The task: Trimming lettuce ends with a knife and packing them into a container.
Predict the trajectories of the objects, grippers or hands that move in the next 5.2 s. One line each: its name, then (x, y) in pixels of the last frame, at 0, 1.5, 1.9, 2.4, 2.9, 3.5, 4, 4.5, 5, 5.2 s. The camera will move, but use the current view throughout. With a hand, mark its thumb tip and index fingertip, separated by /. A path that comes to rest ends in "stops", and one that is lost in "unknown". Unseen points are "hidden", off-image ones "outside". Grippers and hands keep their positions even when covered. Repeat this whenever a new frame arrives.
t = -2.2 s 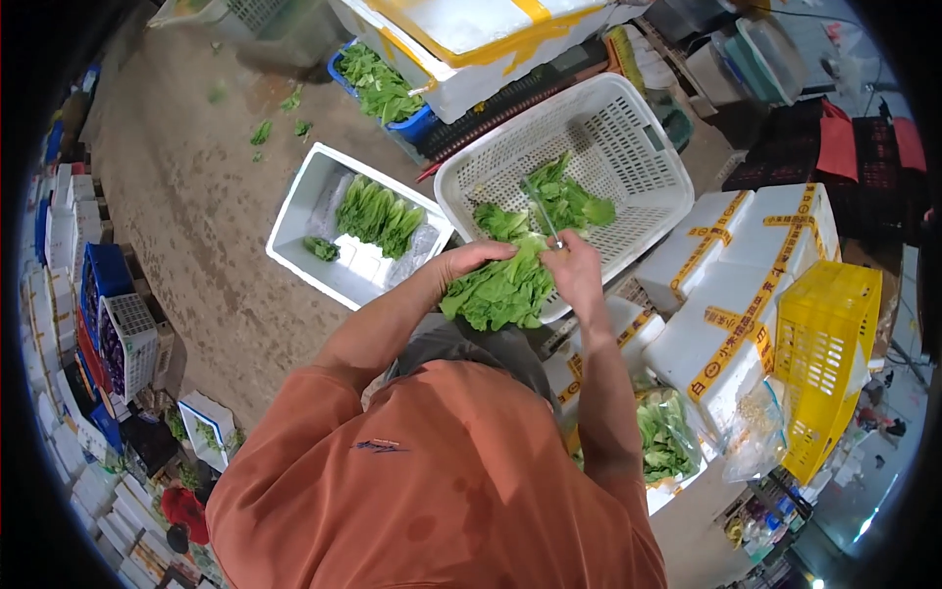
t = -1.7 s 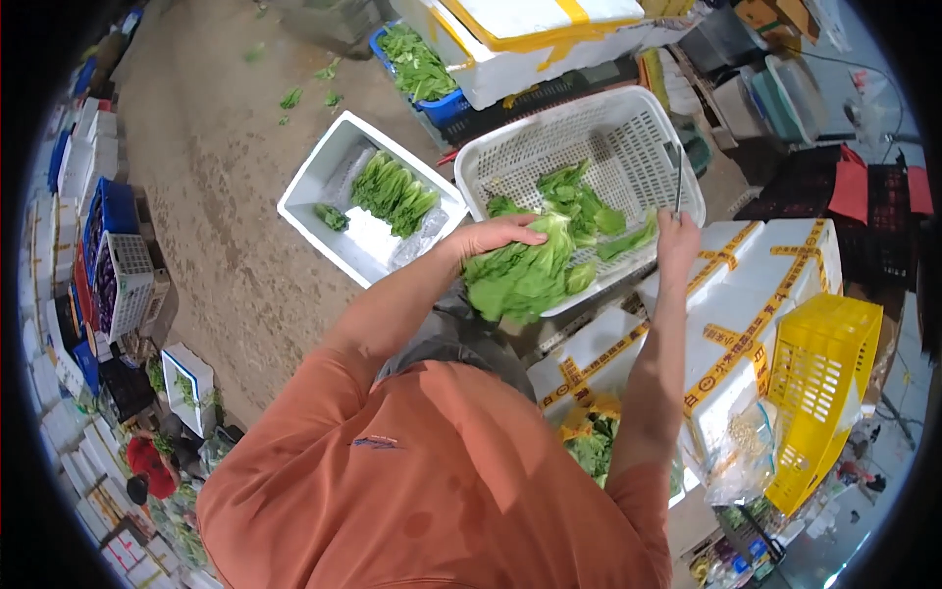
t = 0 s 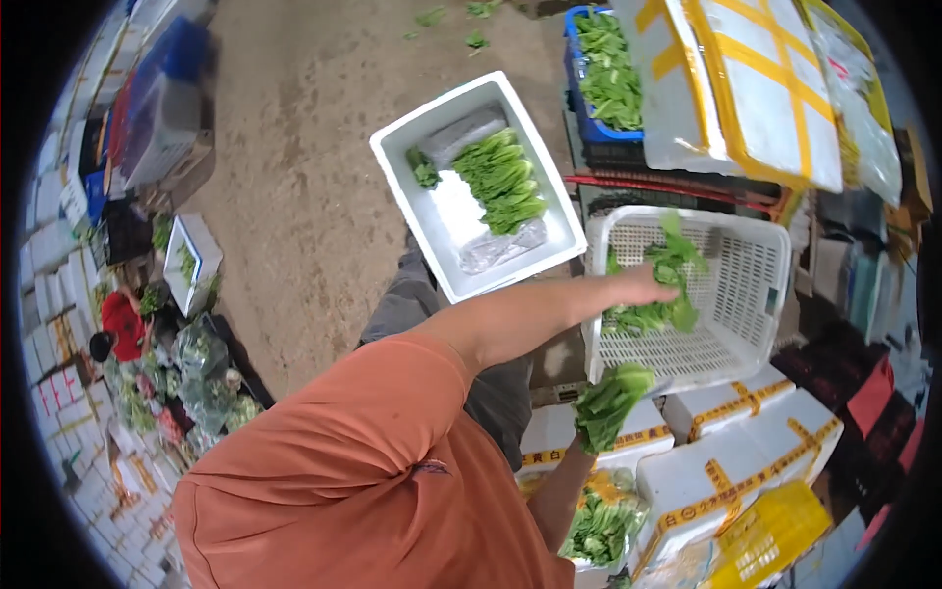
curved knife with wooden handle: hidden (484, 291) (489, 282) (488, 268) (484, 308) (576, 541) (564, 532) (564, 532) (591, 525) (631, 499)
romaine lettuce head: (611, 405) (507, 203) stops
small lettuce sprig: (671, 272) (451, 210) (433, 171) stops
romaine lettuce head: hidden hidden hidden hidden hidden (602, 492) (602, 492) (600, 493) (598, 513) (609, 501)
left hand: (669, 282)/(636, 250) (440, 202)/(447, 209) (411, 175)/(424, 174) (419, 170)/(427, 169) (407, 143)/(411, 142) (582, 462)/(590, 458) (598, 475)/(619, 461) (596, 484)/(619, 470) (590, 499)/(620, 507) (589, 501)/(624, 473)
right hand: (611, 391)/(614, 369) (465, 305)/(464, 303) (472, 296)/(470, 293) (466, 280)/(465, 277) (460, 310)/(459, 309) (566, 521)/(569, 521) (560, 522)/(561, 522) (561, 521)/(561, 521) (578, 520)/(583, 511) (607, 503)/(618, 486)

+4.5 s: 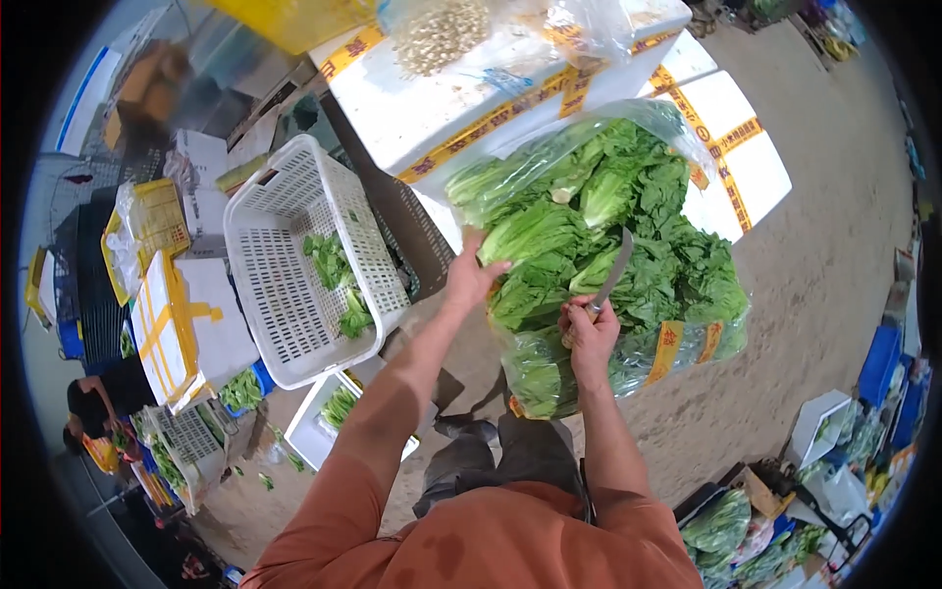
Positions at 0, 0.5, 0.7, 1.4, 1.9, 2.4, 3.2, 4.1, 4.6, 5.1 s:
curved knife with wooden handle: (612, 275) (560, 250) (423, 264) (278, 416) (307, 335) (402, 435) (383, 425) (541, 265) (528, 274) (511, 285)
romaine lettuce head: (531, 236) (457, 317) (375, 364) (290, 455) (342, 459) (376, 436) (373, 436) (342, 452) stops
romaine lettuce head: (612, 187) (612, 187) (612, 187) (612, 187) (612, 187) (612, 187) (612, 187) (612, 187) (617, 176) (441, 261)
left hand: (508, 262)/(480, 233) (400, 376)/(380, 336) (335, 435)/(314, 392) (319, 477)/(301, 462) (350, 472)/(356, 465) (394, 441)/(389, 440) (402, 438)/(397, 443) (369, 423)/(373, 421) (385, 331)/(387, 326) (369, 358)/(389, 334)
right hand: (574, 304)/(577, 301) (546, 291)/(529, 287) (445, 302)/(412, 302) (295, 436)/(294, 424) (319, 353)/(329, 354) (408, 451)/(411, 448) (389, 438)/(392, 429) (501, 296)/(500, 303) (594, 204)/(629, 218) (460, 344)/(472, 308)

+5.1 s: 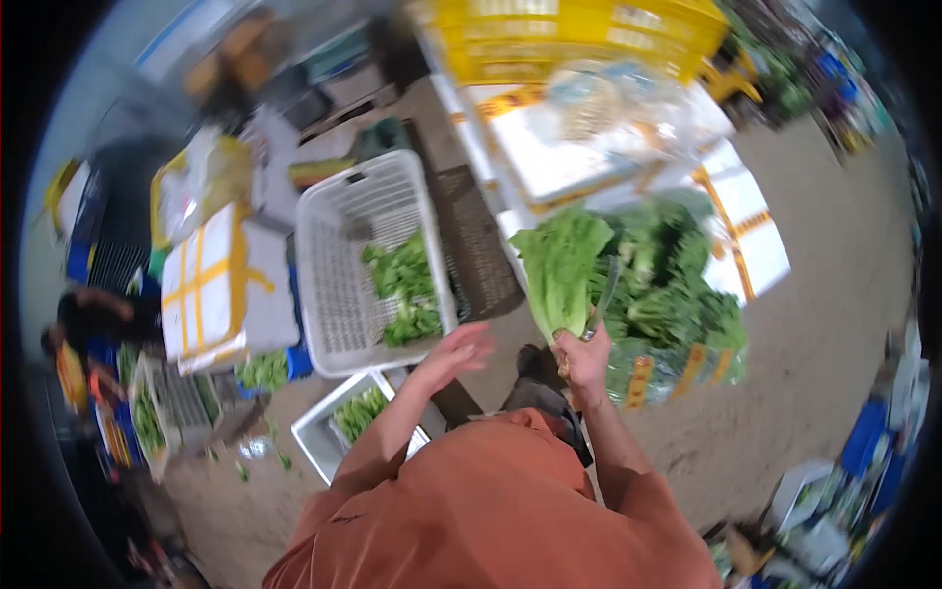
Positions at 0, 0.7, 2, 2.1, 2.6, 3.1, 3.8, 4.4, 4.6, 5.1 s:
curved knife with wooden handle: (605, 294) hidden (308, 346) (306, 350) (378, 296) (320, 277) (347, 283) (354, 278) (339, 284) (298, 366)
romaine lettuce head: (561, 269) (275, 403) (307, 396) (304, 398) (310, 391) (316, 356) (353, 342) (348, 342) (319, 368) (316, 439)
left hand: (467, 343)/(479, 330) (296, 402)/(307, 372) (327, 364)/(317, 347) (324, 366)/(314, 350) (334, 376)/(318, 360) (301, 330)/(314, 322) (330, 317)/(333, 319) (337, 320)/(353, 316) (307, 348)/(334, 331) (303, 417)/(322, 399)
right hand: (561, 333)/(571, 309) (347, 381)/(352, 365) (328, 345)/(320, 331) (327, 346)/(317, 333) (383, 305)/(393, 308) (326, 307)/(333, 296) (360, 299)/(361, 300) (360, 297)/(360, 302) (341, 299)/(342, 306) (311, 390)/(311, 381)

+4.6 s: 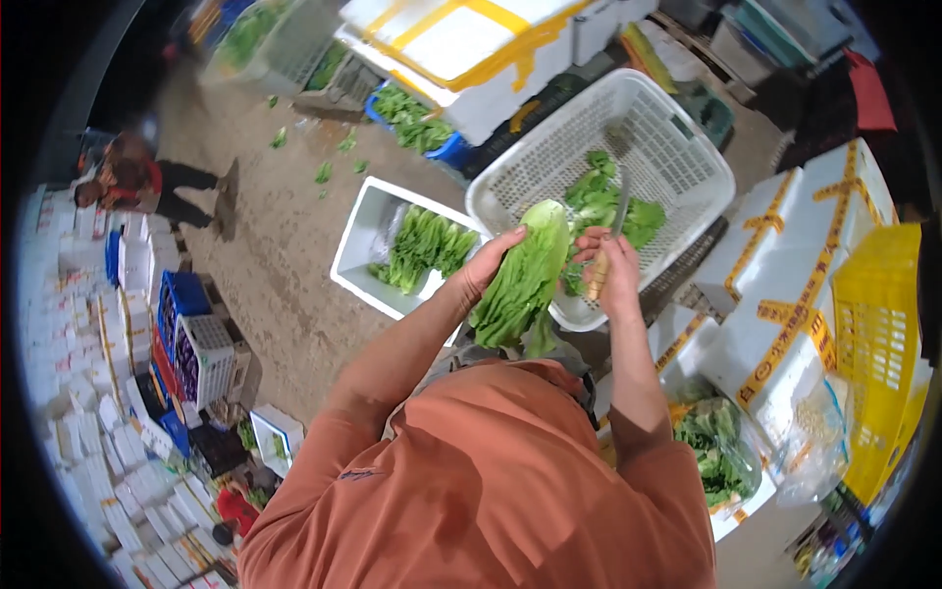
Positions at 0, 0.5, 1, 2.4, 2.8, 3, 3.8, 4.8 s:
curved knife with wooden handle: (617, 221) (485, 207) (608, 257) (460, 302) (513, 362) (616, 437) (683, 517) (694, 502)
romaine lettuce head: (525, 275) (421, 294) (372, 308) (416, 276) (407, 278) stops
left hand: (527, 225)/(557, 237) (429, 248)/(462, 252) (375, 285)/(392, 291) (416, 291)/(428, 301) (396, 242)/(401, 246) (400, 247)/(402, 252) (676, 453)/(687, 431) (675, 453)/(677, 436)
right hand: (602, 233)/(590, 231) (468, 239)/(476, 231) (605, 236)/(616, 240) (450, 320)/(455, 320) (492, 374)/(496, 376) (594, 442)/(592, 443) (681, 501)/(680, 500) (681, 498)/(679, 498)

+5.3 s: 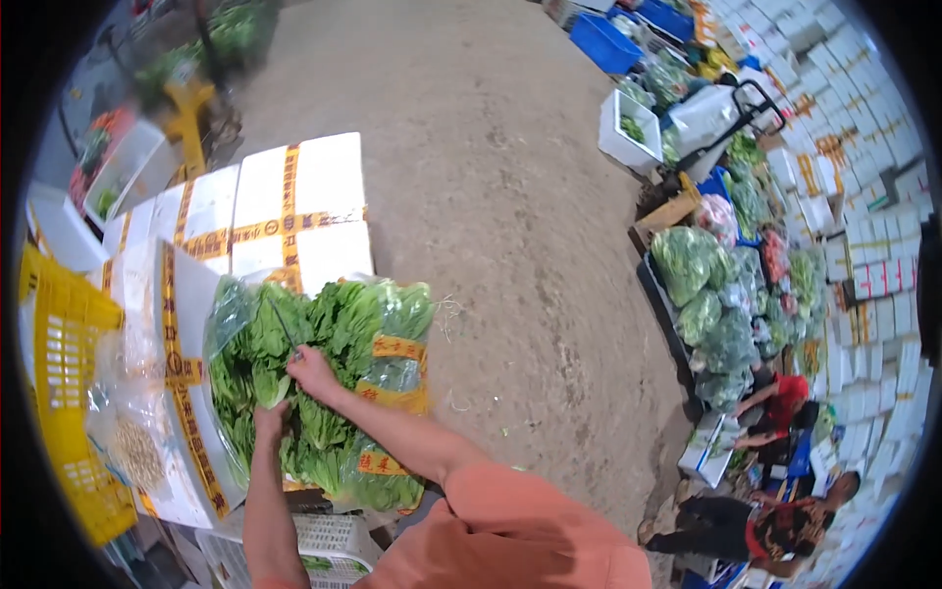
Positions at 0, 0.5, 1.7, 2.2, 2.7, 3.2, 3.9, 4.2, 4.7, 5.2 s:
curved knife with wooden handle: (286, 331) (300, 422) outside outside outside outside outside outside outside outside
romaine lettuce head: (272, 348) (270, 492) (373, 527) (331, 567) outside outside outside outside outside (424, 585)
left hand: (286, 401)/(283, 404) (323, 566)/(301, 539) outside outside outside outside outside outside outside outside
right hand: (289, 364)/(292, 362) (316, 458)/(316, 457) outside outside outside outside outside outside outside outside

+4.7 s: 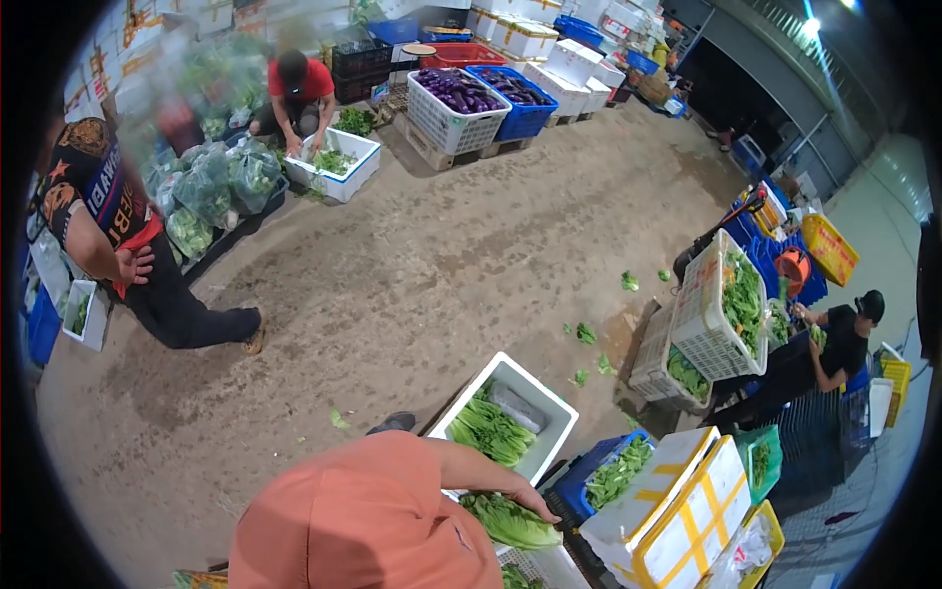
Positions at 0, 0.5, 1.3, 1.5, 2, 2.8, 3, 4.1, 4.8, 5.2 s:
curved knife with wooden handle: (563, 524) (552, 511) (536, 548) (531, 563) outside (558, 525) (558, 502) (446, 491) (444, 485) (448, 484)
romaine lettuce head: (512, 521) (471, 498) (455, 495) (460, 505) (490, 521) (470, 521) (468, 518) (442, 423) (440, 424) (433, 420)
left hand: (558, 524)/(543, 536) (520, 515)/(511, 505) (524, 546)/(533, 537) (521, 563)/(533, 552) (520, 573)/(544, 561) (547, 508)/(534, 515) (524, 472)/(510, 474) (427, 431)/(415, 428) (430, 442)/(436, 435) (430, 438)/(434, 431)
right hand: outside (544, 530)/(538, 527) (525, 567)/(539, 562) (516, 583)/(530, 578) outside (543, 534)/(535, 522) (539, 516)/(530, 499) (435, 495)/(433, 493) (437, 488)/(434, 487) (440, 486)/(438, 485)

